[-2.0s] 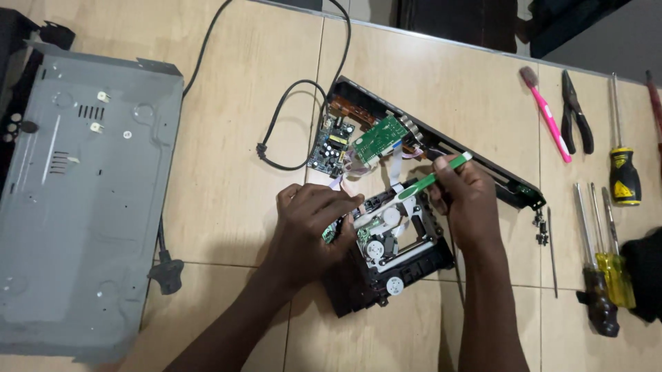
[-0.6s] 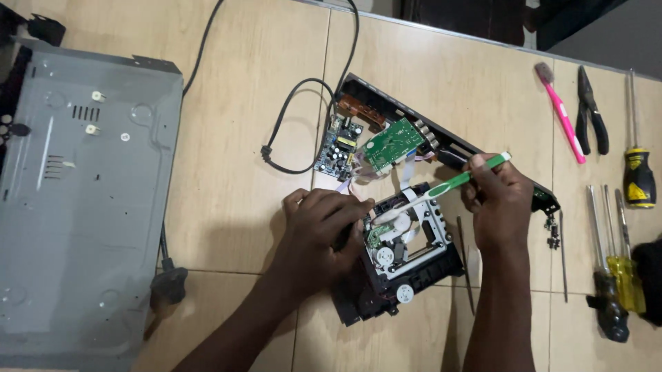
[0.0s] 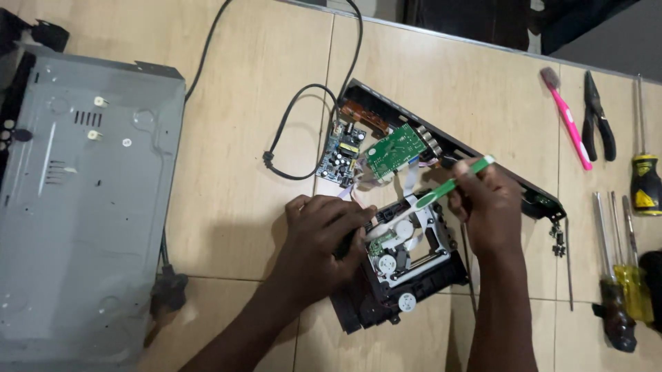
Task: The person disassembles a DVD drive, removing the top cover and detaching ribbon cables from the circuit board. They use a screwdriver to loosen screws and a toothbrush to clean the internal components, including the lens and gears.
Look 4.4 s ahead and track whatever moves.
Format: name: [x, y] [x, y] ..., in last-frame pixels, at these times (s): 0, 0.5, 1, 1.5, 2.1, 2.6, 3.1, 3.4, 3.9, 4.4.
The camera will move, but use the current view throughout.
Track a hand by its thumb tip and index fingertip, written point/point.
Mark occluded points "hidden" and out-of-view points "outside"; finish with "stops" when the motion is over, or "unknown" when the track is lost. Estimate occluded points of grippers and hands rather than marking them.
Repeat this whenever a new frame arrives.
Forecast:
green and white toothbrush: [430, 197] [427, 199] [530, 206] [506, 272] [510, 268] stops
thin metal rod tool: [469, 271] [469, 271] [469, 271] [469, 271] [468, 266] [486, 252] [441, 201] [433, 200] [437, 200] [479, 226]
black DVD drive mechanism: [400, 262] [398, 263] [396, 264] [391, 264] [395, 262] [396, 262] [389, 261] [385, 261] [386, 260] [392, 262]
right hand: [463, 167]/[458, 176] [457, 166]/[450, 176] [579, 216]/[576, 215] [518, 303]/[530, 289] [456, 302]/[457, 310] [475, 296]/[471, 294] [392, 226]/[387, 220] [391, 225]/[386, 220] [395, 224]/[392, 217] [429, 235]/[423, 229]

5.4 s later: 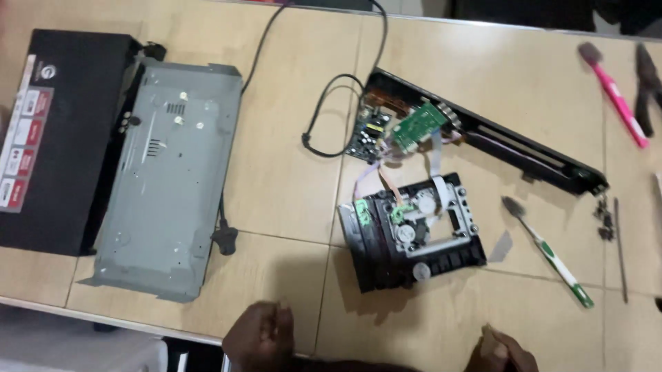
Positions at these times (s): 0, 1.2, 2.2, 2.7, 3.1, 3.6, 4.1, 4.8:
thin metal rod tool: hidden [496, 370] [461, 300] [460, 306] [469, 301] [468, 306] [461, 303] [459, 297]
black DVD drive mechanism: [413, 232] [413, 232] [420, 235] [421, 236] [426, 235] [427, 238] stops
left hand: [281, 303]/[279, 328] [279, 312]/[262, 340] [412, 260]/[414, 243] [411, 261]/[417, 243] [429, 265]/[431, 248] [432, 266]/[439, 244] [427, 267]/[439, 247] [423, 265]/[439, 248]
right hand: [493, 345]/[490, 335] [483, 363]/[476, 343] [441, 265]/[435, 259] [443, 267]/[436, 266] [457, 269]/[456, 263] [451, 268]/[451, 269] [450, 269]/[450, 269] [450, 263]/[449, 262]

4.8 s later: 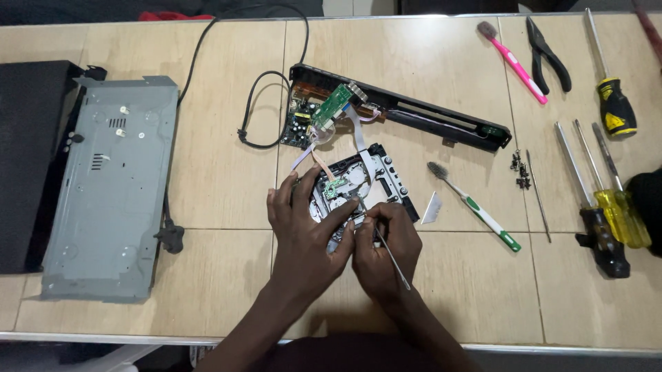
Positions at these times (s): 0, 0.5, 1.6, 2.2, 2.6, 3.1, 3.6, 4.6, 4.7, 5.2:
thin metal rod tool: [389, 252] [422, 261] [406, 224] [403, 224] [403, 224] [412, 207] [408, 209] [401, 207] stops
black DVD drive mechanism: [354, 200] [341, 210] [352, 193] [350, 195] [350, 194] [349, 200] [348, 199] [345, 204] stops
left hand: [349, 225]/[358, 205] [289, 239]/[271, 225] [352, 193]/[370, 178] [353, 194]/[367, 172] [369, 207]/[379, 176] [362, 216]/[374, 173] [365, 209]/[375, 173] [362, 212]/[365, 175] stops
right hand: [371, 218]/[370, 217] [410, 220]/[413, 218] [388, 204]/[386, 202] [385, 205]/[383, 199] [384, 204]/[382, 198] [388, 193]/[385, 192] [386, 193]/[381, 191] [381, 194]/[376, 194] stops

